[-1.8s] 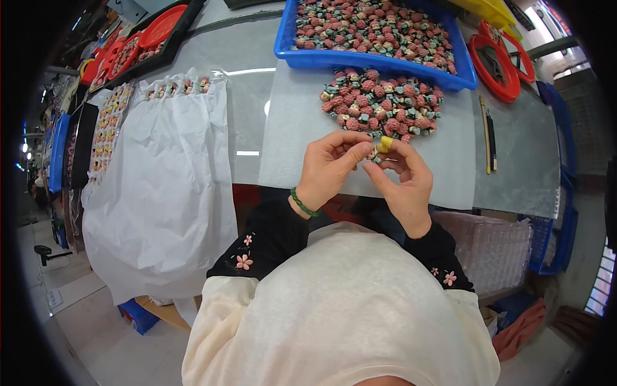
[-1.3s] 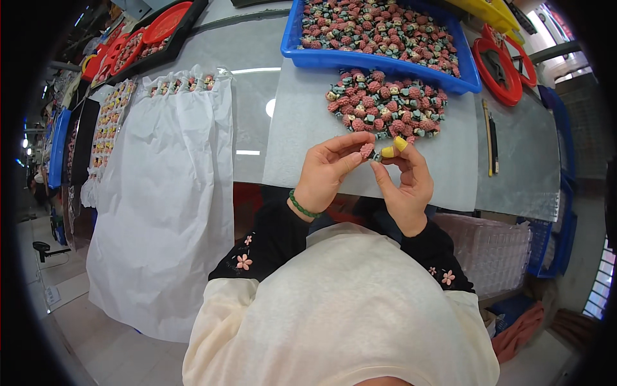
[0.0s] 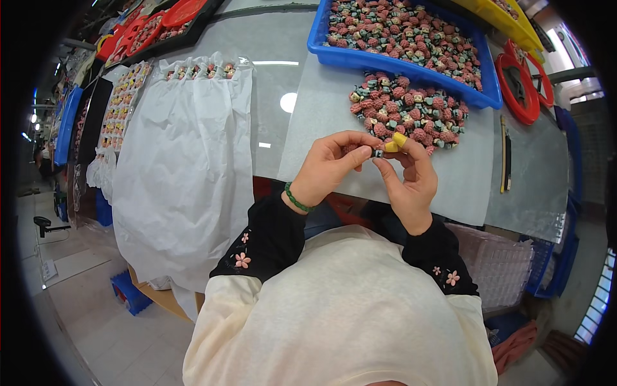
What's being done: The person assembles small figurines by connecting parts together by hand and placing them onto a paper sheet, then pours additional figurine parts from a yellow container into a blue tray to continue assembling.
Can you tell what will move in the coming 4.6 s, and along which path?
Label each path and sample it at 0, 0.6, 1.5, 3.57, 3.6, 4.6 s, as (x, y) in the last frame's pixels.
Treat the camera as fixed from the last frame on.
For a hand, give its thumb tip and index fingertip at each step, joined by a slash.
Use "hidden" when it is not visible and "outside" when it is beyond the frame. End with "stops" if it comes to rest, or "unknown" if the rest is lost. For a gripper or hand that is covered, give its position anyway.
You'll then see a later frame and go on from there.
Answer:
left hand: (368, 151)/(376, 138) (360, 142)/(368, 123) (148, 41)/(143, 35) (320, 107)/(318, 94) (332, 118)/(331, 106) (375, 143)/(383, 131)
right hand: (378, 162)/(396, 134) (387, 160)/(400, 136) (359, 167)/(357, 160) (375, 104)/(378, 91) (375, 103)/(378, 90) (388, 161)/(397, 141)

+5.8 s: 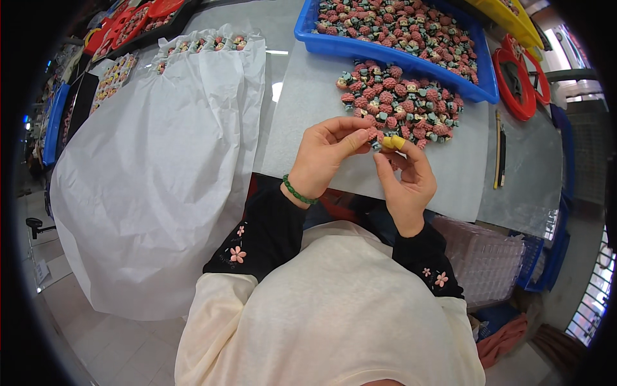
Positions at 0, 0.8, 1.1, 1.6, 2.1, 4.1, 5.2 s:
small pink-haired figurine: (374, 139) (335, 126) (320, 119) (317, 117) (376, 148) hidden hidden
small pink-haired figurine: hidden (399, 167) (399, 167) (399, 167) (414, 137) hidden hidden
left hand: (363, 132)/(371, 122) (328, 121)/(326, 107) (316, 116)/(309, 99) (310, 113)/(304, 97) (376, 117)/(394, 122) (415, 56)/(418, 29) (197, 55)/(175, 49)
right hand: (383, 157)/(398, 137) (320, 361)/(303, 344) (463, 375)/(467, 363) (410, 184)/(413, 171) (415, 145)/(416, 129) (443, 133)/(431, 118) (394, 159)/(395, 151)

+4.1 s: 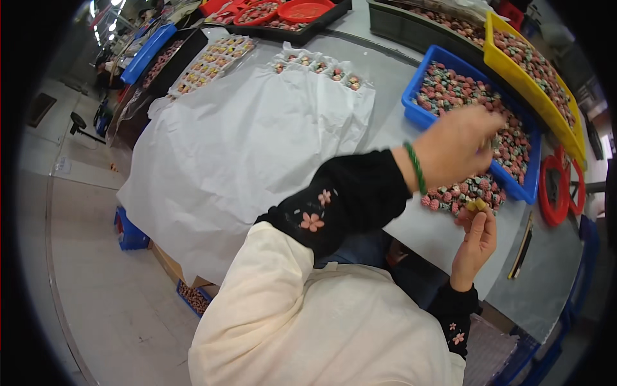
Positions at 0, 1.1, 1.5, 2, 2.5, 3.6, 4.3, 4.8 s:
small pink-haired figurine: hidden hidden hidden (442, 200) (440, 203) hidden (426, 194) hidden
left hand: (482, 152)/(490, 133) (310, 71)/(292, 56) (399, 102)/(398, 78) (437, 189)/(442, 190) (433, 199)/(443, 190) (439, 195)/(447, 197) (431, 192)/(443, 180) (443, 194)/(454, 174)
right hand: (482, 215)/(477, 201) (439, 225)/(442, 218) (428, 149)/(433, 139) (441, 210)/(455, 195) (438, 215)/(467, 203) (441, 216)/(452, 202) (442, 221)/(455, 207) (455, 204)/(451, 194)

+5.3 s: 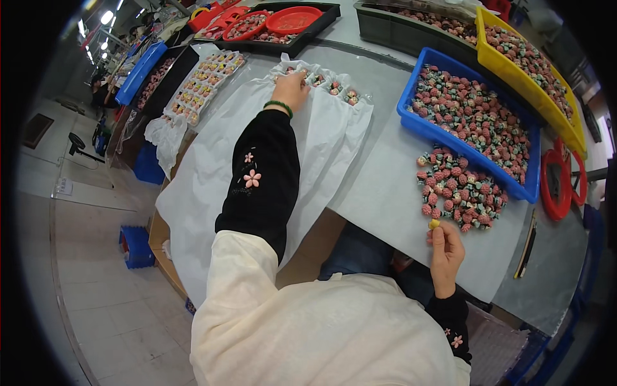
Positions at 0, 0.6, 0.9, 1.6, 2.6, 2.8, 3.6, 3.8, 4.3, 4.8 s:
white paper-lined tray sheet: (299, 159) (299, 159) (299, 159) (295, 164) (298, 148) (298, 139) (304, 141) stops
left hand: (308, 86)/(303, 82) (326, 86)/(305, 71) (325, 79)/(305, 66) (225, 150)/(212, 145) (220, 152)/(230, 148) (212, 149)/(218, 151) (439, 223)/(450, 209) (442, 227)/(451, 212) (436, 225)/(444, 214) (436, 218)/(445, 205)
right hand: (438, 230)/(435, 223) (436, 228)/(434, 223) (435, 236)/(433, 227) (482, 252)/(489, 242) (471, 250)/(477, 241) (468, 247)/(475, 238) (450, 226)/(458, 214) (457, 228)/(453, 218) (446, 234)/(450, 224) (434, 237)/(455, 228)

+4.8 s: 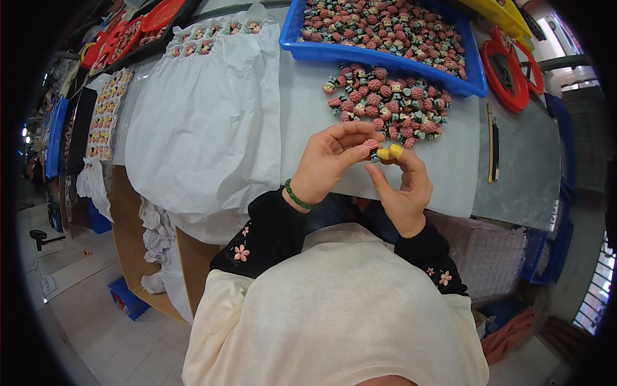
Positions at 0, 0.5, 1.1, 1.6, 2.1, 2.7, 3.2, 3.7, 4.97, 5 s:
small pink-haired figurine: (372, 149) (326, 133) (340, 138) (352, 142) (351, 145) (359, 138) hidden hidden hidden hidden
small pink-haired figurine: hidden (362, 127) (379, 149) (372, 143) (369, 148) (369, 159) (367, 138) hidden hidden hidden
left hand: (366, 145)/(373, 126) (323, 120)/(336, 108) (380, 147)/(387, 135) (367, 143)/(371, 129) (366, 150)/(370, 129) (360, 145)/(365, 120) (355, 138)/(356, 110) (228, 47)/(225, 41) (364, 139)/(372, 135) (364, 140)/(371, 133)
right hand: (374, 167)/(394, 148) (378, 141)/(379, 124) (388, 140)/(389, 125) (378, 155)/(386, 138) (373, 164)/(386, 141) (377, 159)/(380, 143) (393, 142)/(380, 133) (380, 158)/(374, 152) (374, 157)/(379, 141) (375, 158)/(380, 141)

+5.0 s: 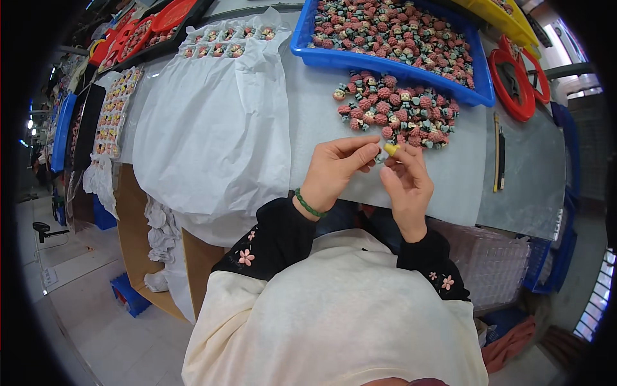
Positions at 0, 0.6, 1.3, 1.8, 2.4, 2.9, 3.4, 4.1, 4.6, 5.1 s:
small pink-haired figurine: (378, 156) (378, 156) (366, 166) (364, 167) (361, 154) (361, 156) (359, 155) (365, 156) hidden hidden
small pink-haired figurine: hidden hidden (385, 146) (384, 149) (382, 152) (383, 155) (381, 155) (387, 156) (383, 163) (375, 163)
left hand: (372, 148)/(380, 141) (370, 154)/(379, 140) (372, 135)/(388, 143) (376, 145)/(381, 140) (374, 150)/(382, 137) (376, 155)/(384, 142) (375, 157)/(381, 142) (380, 156)/(383, 143) (377, 152)/(382, 154) (372, 156)/(377, 150)
right hand: (383, 165)/(388, 148) (379, 171)/(397, 150) (390, 155)/(398, 134) (388, 164)/(398, 144) (382, 170)/(408, 140) (397, 162)/(401, 145) (401, 162)/(402, 145) (399, 169)/(406, 149) (387, 173)/(389, 158) (412, 158)/(421, 142)

